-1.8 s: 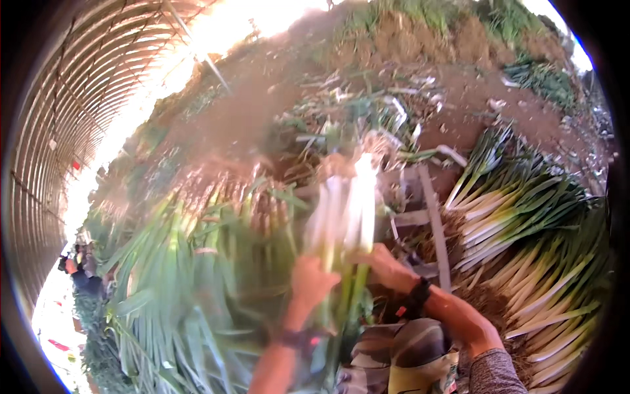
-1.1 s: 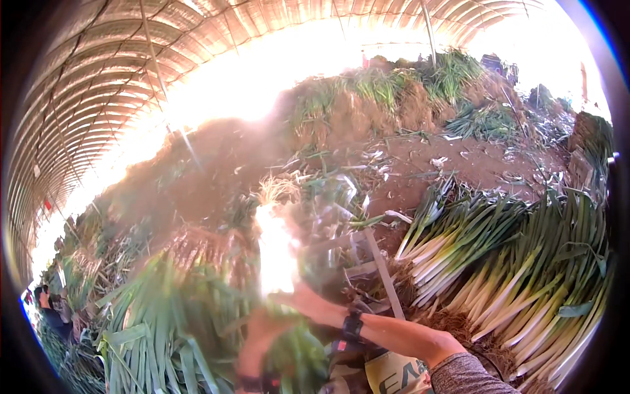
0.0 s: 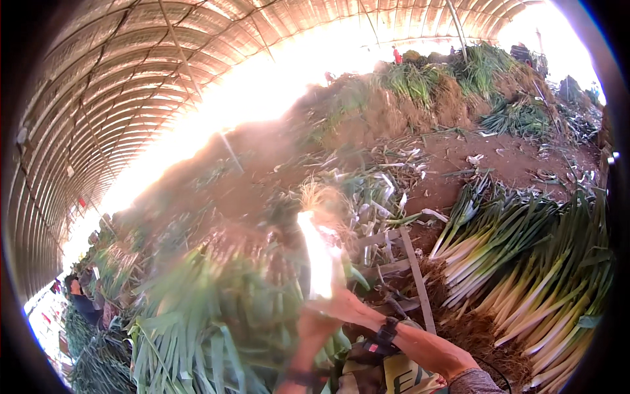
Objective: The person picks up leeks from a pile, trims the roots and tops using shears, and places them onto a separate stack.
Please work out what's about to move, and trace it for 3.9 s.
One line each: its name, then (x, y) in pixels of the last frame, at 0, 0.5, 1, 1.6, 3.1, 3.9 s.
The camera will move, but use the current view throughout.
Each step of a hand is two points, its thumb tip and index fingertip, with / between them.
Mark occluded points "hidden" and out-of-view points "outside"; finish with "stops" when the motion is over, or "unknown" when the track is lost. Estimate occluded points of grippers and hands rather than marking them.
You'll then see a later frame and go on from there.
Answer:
bunch of peeled leeks: (323, 303) (310, 312) (312, 335) (279, 355) (267, 368) (273, 370)
handful of stripped leek skins: hidden hidden (341, 230) (362, 262) (309, 197) (321, 205)
left hand: (339, 314)/(328, 306) (324, 322)/(309, 321) (325, 344)/(313, 333) (293, 363)/(286, 355) (278, 373)/(267, 355) (278, 371)/(268, 354)
right hand: (307, 305)/(326, 297) (319, 284)/(329, 246) (351, 211)/(349, 209) (373, 253)/(357, 248) (319, 255)/(313, 229) (344, 275)/(344, 267)

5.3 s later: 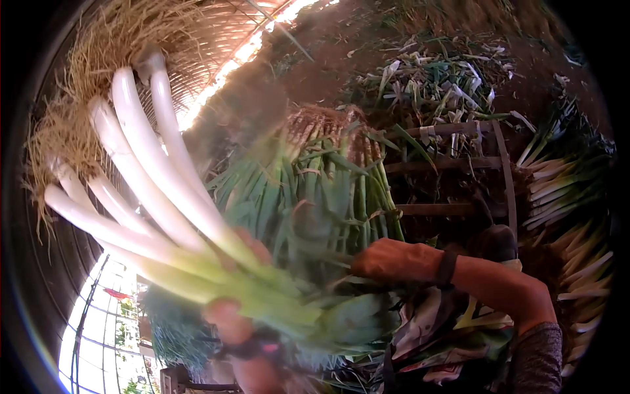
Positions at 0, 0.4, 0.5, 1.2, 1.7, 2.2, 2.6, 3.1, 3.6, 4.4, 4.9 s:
bunch of peeled leeks: (241, 286) (182, 215) (161, 191) (184, 157) (205, 114) (230, 121) (225, 82) (466, 140) (490, 223) (486, 222) (496, 237)
left hand: (230, 300)/(233, 262) (143, 187)/(161, 171) (116, 161)/(131, 152) (153, 130)/(158, 136) (177, 82)/(179, 91) (173, 104)/(179, 103) (162, 47)/(145, 55) (505, 143)/(505, 116) (521, 246)/(526, 236) (504, 262)/(521, 240) (456, 251)/(456, 234)
right hand: (369, 273)/(360, 272) (393, 246)/(382, 242) (420, 222)/(412, 218) (401, 204)/(373, 177) (416, 213)/(407, 206) (494, 213)/(492, 207) (507, 224)/(505, 221) (538, 260)/(547, 225) (548, 304)/(569, 236) (532, 307)/(551, 249) (535, 298)/(548, 246)

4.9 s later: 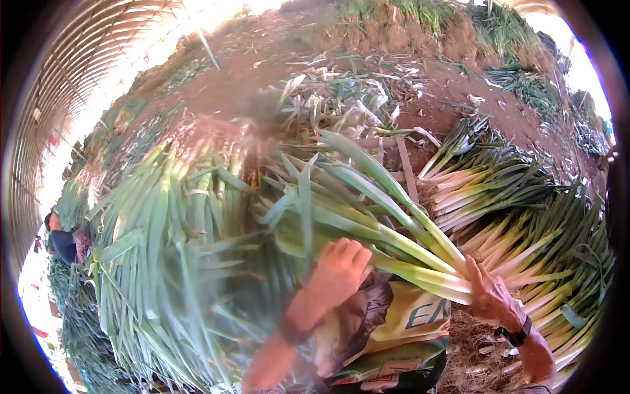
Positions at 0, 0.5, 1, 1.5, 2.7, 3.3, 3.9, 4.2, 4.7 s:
bunch of peeled leeks: (408, 251) (401, 246) (405, 251) (413, 223) (510, 210) (493, 200) (489, 200) (469, 190) (486, 189)
left hand: (368, 270)/(367, 254) (366, 268)/(364, 263) (289, 241)/(289, 236) (412, 315)/(413, 299) (365, 261)/(361, 255) (365, 258)/(362, 253) (364, 261)/(362, 256) (352, 264)/(349, 258) (367, 260)/(365, 254)
right hand: (461, 301)/(468, 255) (468, 301)/(471, 254) (465, 293)/(467, 255) (485, 221)/(476, 207) (486, 234)/(491, 234) (458, 222)/(467, 214) (447, 232)/(451, 230) (428, 212)/(424, 214) (437, 214)/(436, 214)

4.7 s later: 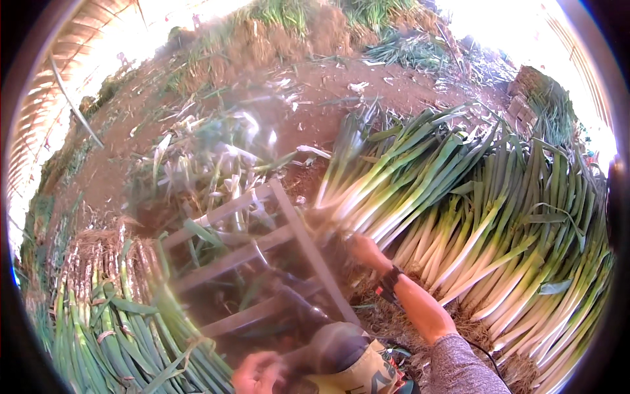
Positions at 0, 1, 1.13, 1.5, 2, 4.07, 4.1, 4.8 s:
bunch of peeled leeks: (394, 192) (401, 204) stops
left hand: (276, 364)/(274, 354) (265, 363)/(262, 351) (266, 362)/(262, 350) (226, 370)/(228, 359) (191, 367)/(189, 361) (173, 315)/(161, 311) (172, 314)/(160, 311) (178, 316)/(164, 309)
right hand: (347, 245)/(346, 243) (305, 300)/(301, 268) (303, 298)/(298, 268) (300, 296)/(296, 265) (295, 298)/(294, 282) (312, 302)/(306, 268) stops

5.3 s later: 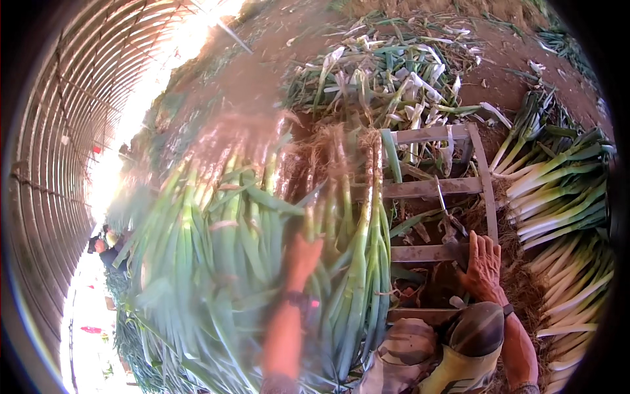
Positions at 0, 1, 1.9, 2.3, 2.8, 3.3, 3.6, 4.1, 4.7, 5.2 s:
shears-like trimming tool with hose: (453, 234) (458, 234) (355, 313) (366, 320) (422, 307) (363, 292) (342, 300) (331, 284) (335, 272) (334, 270)
single leek: (308, 234) (313, 245) (308, 256) (324, 245) (316, 251) (315, 254) (314, 256) (315, 256) (318, 245) (322, 242)
bunch of unpeeled leeks: (337, 219) (348, 246) stops
left hand: (322, 242)/(301, 235) (315, 257)/(303, 246) (312, 257)/(304, 245) (322, 246)/(318, 235) (315, 250)/(311, 239) (314, 251)/(309, 241) (311, 252)/(308, 245) (303, 250)/(303, 241) (323, 248)/(312, 247) (328, 251)/(316, 244)
right hand: (459, 269)/(475, 232) (463, 265)/(476, 228) (375, 339)/(386, 314) (395, 338)/(406, 319) (442, 324)/(458, 297) (389, 316)/(402, 301) (361, 323)/(377, 302) (345, 310)/(364, 291) (349, 297)/(368, 280) (345, 298)/(364, 281)

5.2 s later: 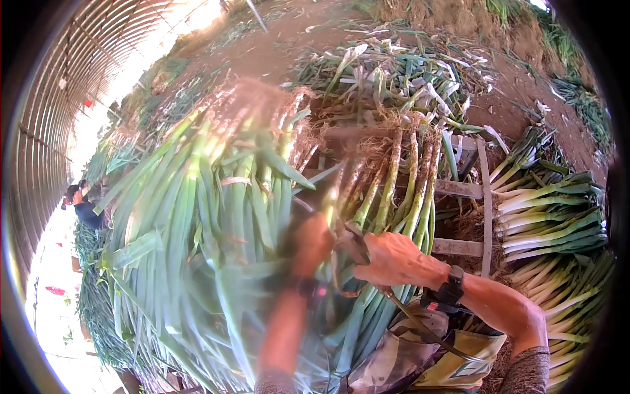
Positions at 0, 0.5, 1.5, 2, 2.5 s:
shears-like trimming tool with hose: (354, 244) (355, 209) (365, 241) (364, 256) (362, 257)
single leek: (326, 222) (330, 219) (305, 212) (315, 226) (319, 226)
left hand: (331, 232)/(320, 223) (330, 234)/(323, 225) (309, 217)/(300, 198) (320, 231)/(310, 223) (329, 235)/(315, 222)
right hand: (361, 275)/(377, 261) (360, 232)/(373, 229) (380, 281)/(388, 255) (380, 286)/(393, 270) (376, 286)/(384, 272)

